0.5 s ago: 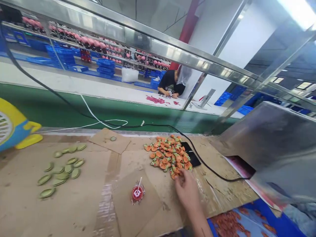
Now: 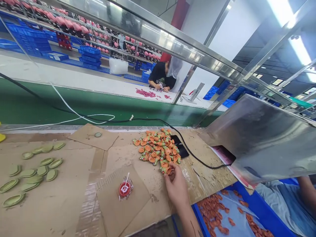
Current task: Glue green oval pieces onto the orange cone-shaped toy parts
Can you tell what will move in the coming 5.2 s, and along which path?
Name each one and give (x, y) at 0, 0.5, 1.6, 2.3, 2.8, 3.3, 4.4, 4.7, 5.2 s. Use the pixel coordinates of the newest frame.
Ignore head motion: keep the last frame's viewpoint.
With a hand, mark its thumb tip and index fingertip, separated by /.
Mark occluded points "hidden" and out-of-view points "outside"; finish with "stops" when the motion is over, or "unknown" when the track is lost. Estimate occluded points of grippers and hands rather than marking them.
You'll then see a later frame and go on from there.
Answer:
orange cone-shaped toy part: (168, 170) (102, 234) (105, 200) (106, 204) (106, 203) (106, 203) (103, 199) stops
white glue applicator stick: (127, 180) (127, 180) (128, 187) (127, 193) (116, 199) (120, 196) (130, 189) (131, 190) (118, 196)
right hand: (168, 173)/(169, 165) outside/(91, 235) (128, 187)/(124, 191) (134, 187)/(130, 192) (120, 192)/(117, 201) (124, 190)/(121, 199) (131, 188)/(126, 194) (135, 188)/(129, 194) (122, 191)/(117, 198)

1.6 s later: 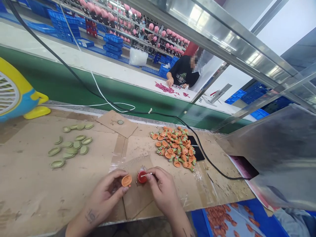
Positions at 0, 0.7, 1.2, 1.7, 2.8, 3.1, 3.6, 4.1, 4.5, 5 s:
orange cone-shaped toy part: (126, 180) (127, 184) (127, 184) (127, 184) (125, 180) (125, 179) (126, 180) (125, 178) (122, 175) (122, 179)
white glue applicator stick: (146, 174) (146, 180) (137, 183) (139, 181) (148, 176) (150, 178) (138, 180) (148, 173) (148, 174) (152, 176)
left hand: (126, 185)/(128, 176) (126, 185)/(130, 180) (125, 185)/(131, 180) (126, 185)/(130, 181) (125, 181)/(127, 174) (125, 180)/(127, 173) (125, 181)/(128, 174) (124, 178)/(125, 170) (125, 179)/(125, 170) (125, 180)/(124, 174)
right hand: (149, 174)/(144, 177) (156, 176)/(150, 180) (143, 178)/(138, 184) (146, 177)/(142, 184) (151, 176)/(145, 180) (156, 177)/(150, 181) (143, 177)/(138, 182) (155, 172)/(148, 177) (150, 174)/(145, 179) (157, 173)/(152, 177)

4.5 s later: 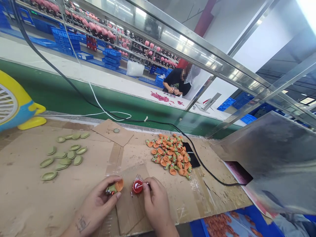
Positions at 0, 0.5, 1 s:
white glue applicator stick: (143, 184) (147, 186) (132, 186)
right hand: (145, 184)/(140, 189) (152, 181)/(147, 187) (138, 181)/(134, 186)

